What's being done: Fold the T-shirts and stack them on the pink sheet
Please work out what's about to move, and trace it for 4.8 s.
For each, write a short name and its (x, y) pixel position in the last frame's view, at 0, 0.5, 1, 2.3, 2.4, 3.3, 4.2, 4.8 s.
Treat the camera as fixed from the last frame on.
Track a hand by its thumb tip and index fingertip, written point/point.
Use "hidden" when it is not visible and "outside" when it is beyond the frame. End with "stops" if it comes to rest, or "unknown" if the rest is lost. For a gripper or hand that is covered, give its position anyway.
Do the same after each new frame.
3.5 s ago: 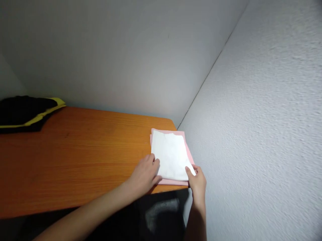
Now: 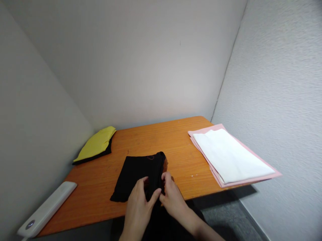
black T-shirt with heart print: (139, 177) (148, 215) (156, 214) (157, 170) (157, 170) (157, 170) (157, 167) (168, 175)
left hand: (154, 187)/(150, 180) (92, 214)/(95, 199) unknown
right hand: (161, 191)/(162, 182) (201, 187)/(200, 177) (223, 155)/(221, 143) (162, 147)/(164, 138) (161, 147)/(163, 139) (168, 163)/(170, 151) (175, 134)/(177, 135) (180, 129)/(185, 128)

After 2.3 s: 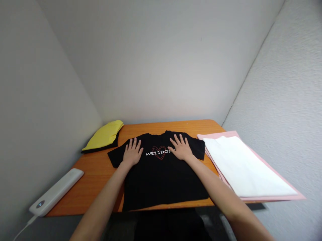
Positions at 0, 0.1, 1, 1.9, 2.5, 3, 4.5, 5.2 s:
black T-shirt with heart print: (161, 170) (161, 170) (161, 170) (161, 167) (173, 177) (158, 181) (152, 183) (155, 176)
left hand: (143, 148)/(140, 141) (144, 149)/(142, 141) (149, 167)/(146, 156) (212, 203)/(208, 187) (213, 205)/(213, 204) (158, 214)/(155, 216) (126, 214)/(126, 218) (140, 161)/(134, 155)
right hand: (169, 147)/(171, 139) (168, 148)/(171, 139) (174, 165)/(177, 152) (184, 135)/(185, 137) (190, 132)/(196, 131) (161, 129)/(162, 124) (130, 141)/(131, 142) (138, 160)/(143, 146)

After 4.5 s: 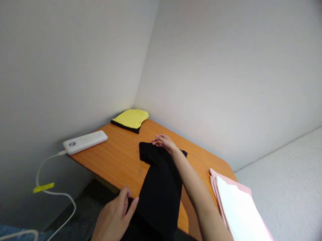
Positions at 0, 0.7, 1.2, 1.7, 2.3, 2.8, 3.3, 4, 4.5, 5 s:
black T-shirt with heart print: (162, 186) (162, 180) (162, 179) (166, 180) (170, 180) (170, 188) stops
left hand: (135, 198)/(132, 202) (156, 159)/(151, 150) (148, 144)/(144, 141) (159, 141)/(156, 142) (176, 151)/(171, 153) (174, 164)/(177, 161) (174, 167)/(178, 159) (159, 171)/(169, 167) (149, 188)/(162, 182) (146, 194)/(160, 185)
right hand: (157, 137)/(156, 138) (154, 157)/(163, 147) (157, 156)/(164, 147) (153, 159)/(165, 147) (148, 178)/(159, 166) (146, 187)/(159, 169) (130, 216)/(150, 178) outside/(177, 205) (191, 239)/(175, 211) (191, 236)/(179, 208)

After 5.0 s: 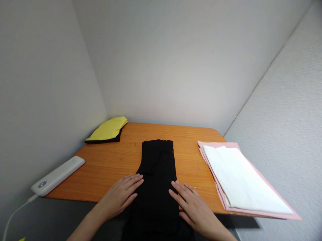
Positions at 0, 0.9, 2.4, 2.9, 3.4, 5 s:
black T-shirt with heart print: (156, 184) (160, 169) (160, 170) (160, 174) (215, 174) (240, 184)
left hand: (135, 196)/(145, 182) (139, 178)/(141, 184) (159, 178)/(158, 161) unknown
right hand: (188, 210)/(169, 193) (179, 176)/(176, 183) (162, 184)/(168, 166) (176, 188)/(185, 182) (243, 176)/(246, 175) unknown

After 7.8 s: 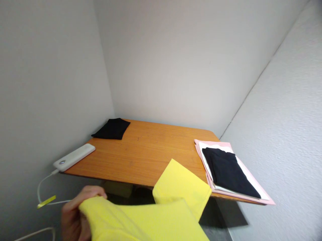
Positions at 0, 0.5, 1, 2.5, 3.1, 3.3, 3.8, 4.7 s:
yellow T-shirt: hidden (151, 220) (171, 157) (164, 164) (159, 163) stops

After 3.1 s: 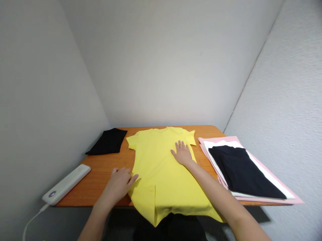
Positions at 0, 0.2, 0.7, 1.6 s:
left hand: (137, 175)/(131, 184) (147, 192)/(139, 201) (134, 185)/(137, 181) (144, 144)/(140, 139)
right hand: (172, 150)/(177, 143) (172, 150)/(177, 143) (170, 150)/(176, 142) (176, 140)/(182, 135)

